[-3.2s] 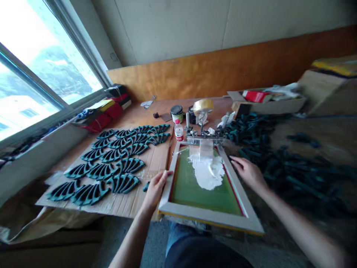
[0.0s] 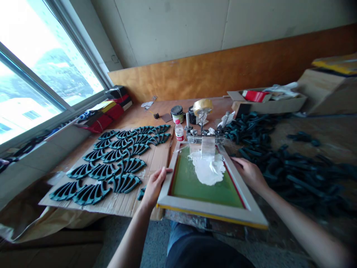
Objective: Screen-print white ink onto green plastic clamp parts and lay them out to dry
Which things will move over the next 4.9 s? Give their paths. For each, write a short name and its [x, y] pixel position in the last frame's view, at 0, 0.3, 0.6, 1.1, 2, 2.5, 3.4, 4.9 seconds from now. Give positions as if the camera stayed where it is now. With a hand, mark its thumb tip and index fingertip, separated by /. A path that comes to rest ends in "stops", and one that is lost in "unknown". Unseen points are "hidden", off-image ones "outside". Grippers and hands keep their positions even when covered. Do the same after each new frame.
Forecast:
screen printing frame with green mesh: [206, 181] [202, 183] [202, 182] [202, 184] [214, 125] [214, 125] [207, 175] [216, 142]
ink squeegee: [208, 146] [206, 160] [209, 188] [205, 175] hidden hidden [207, 126] [207, 126]
green plastic clamp part: hidden hidden hidden hidden [193, 188] [140, 204] [135, 203] hidden
green plastic clamp part: hidden hidden hidden hidden hidden [263, 182] hidden [211, 180]
left hand: [166, 168]/[171, 169] [175, 184]/[172, 176] [174, 184]/[174, 178] [174, 183]/[173, 177] [197, 185]/[203, 191] [144, 201]/[147, 208] [162, 164]/[170, 164] [156, 137]/[169, 140]
right hand: [230, 163]/[228, 159] [208, 163]/[207, 159] [215, 186]/[214, 190] [208, 177]/[204, 173] [205, 186]/[203, 187] [268, 184]/[260, 180] [231, 163]/[226, 157] [223, 161]/[226, 162]

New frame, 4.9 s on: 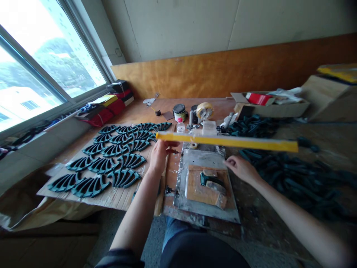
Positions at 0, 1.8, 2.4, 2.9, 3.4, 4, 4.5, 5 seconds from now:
screen printing frame with green mesh: [220, 141] [204, 124] [204, 124] [204, 124] [204, 124] [221, 128] [203, 182] [204, 180]
ink squeegee: [209, 128] [209, 128] [209, 128] [209, 128] [209, 128] [207, 144] [206, 157] [208, 177]
nested group of green clamp parts: [151, 185] [151, 185] [146, 188] [158, 148] stops
green plastic clamp part: [211, 179] [135, 205] [135, 204] hidden hidden hidden hidden hidden
green plastic clamp part: hidden hidden hidden hidden [230, 165] [208, 179] hidden hidden
left hand: [160, 133]/[173, 137] [143, 201]/[142, 197] [158, 191]/[149, 189] [165, 152]/[160, 150] [166, 150]/[162, 145] [164, 123]/[174, 134] [176, 180]/[173, 171] [175, 180]/[174, 173]

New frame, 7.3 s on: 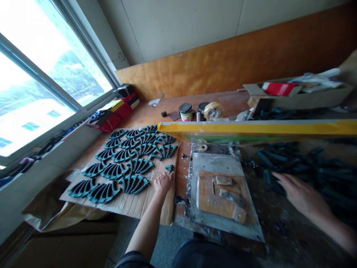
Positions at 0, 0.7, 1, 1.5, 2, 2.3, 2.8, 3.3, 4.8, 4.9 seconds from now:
screen printing frame with green mesh: [245, 132] [223, 190] [216, 190] [216, 190] [222, 192] [236, 129] [244, 129] [244, 129] [233, 167] [224, 193]
ink squeegee: hidden [222, 149] [219, 166] [220, 190] [220, 153] hidden hidden hidden [220, 139] [220, 139]
green plastic clamp part: [270, 179] hidden hidden hidden hidden [224, 188] [176, 178] [163, 172] hidden [164, 168]
left hand: [172, 172]/[167, 175] [175, 169]/[183, 171] [185, 187]/[182, 176] [184, 186]/[182, 178] [179, 174]/[183, 172] [169, 138]/[178, 140] [180, 181]/[183, 187] [167, 175]/[163, 177] [167, 153]/[181, 158] [175, 170]/[182, 169]
right hand: [280, 185]/[270, 178] [253, 174]/[247, 170] [222, 169]/[219, 163] [230, 195]/[225, 197] [229, 148]/[230, 136] [232, 186]/[238, 189] [254, 190]/[242, 186] [274, 183]/[263, 175] unknown

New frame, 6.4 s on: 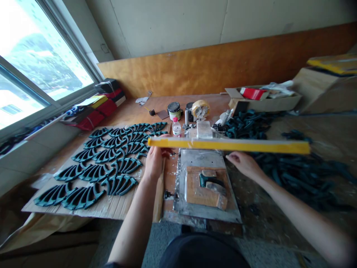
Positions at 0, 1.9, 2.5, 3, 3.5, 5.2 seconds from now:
screen printing frame with green mesh: [220, 145] [209, 183] [202, 184] [202, 183] [220, 132] [229, 124]
ink squeegee: [204, 130] [204, 130] [207, 189] [208, 170] [205, 123] [205, 123]
green plastic clamp part: hidden hidden hidden hidden [211, 180] [142, 173]
left hand: [156, 138]/[169, 140] [165, 167]/[171, 167] [173, 183]/[172, 175] [173, 182]/[171, 174] [157, 135]/[168, 137] [157, 164]/[160, 173]
right hand: [226, 157]/[228, 159] [233, 166]/[228, 161] [215, 185]/[213, 190] [208, 175]/[204, 171] [218, 171]/[224, 172] [228, 183]/[227, 175]

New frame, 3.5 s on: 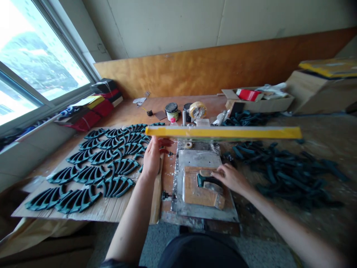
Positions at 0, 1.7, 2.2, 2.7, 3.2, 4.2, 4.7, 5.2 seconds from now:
screen printing frame with green mesh: [218, 132] [226, 124] [211, 163] [200, 182] [200, 183] [213, 125] stops
ink squeegee: [203, 123] [203, 123] [203, 123] [201, 165] [203, 186] hidden hidden hidden
green plastic clamp part: [209, 179] [140, 174] [140, 174] [140, 174] [140, 174] [140, 174] hidden hidden
green plastic clamp part: hidden [225, 178] [207, 185] hidden hidden [204, 176] [146, 184] [142, 180]
left hand: [155, 135]/[166, 137] [155, 165]/[158, 173] [154, 149]/[168, 153] [172, 185]/[170, 176] [171, 185]/[170, 177] [173, 152]/[178, 153] [150, 179]/[153, 186] [144, 176]/[148, 183]
right hand: [216, 170]/[221, 172] [226, 182]/[225, 175] [223, 178]/[213, 174] [204, 168]/[203, 169] [214, 184]/[206, 186] [210, 176]/[214, 180] [184, 189]/[182, 183] [192, 194]/[190, 189]

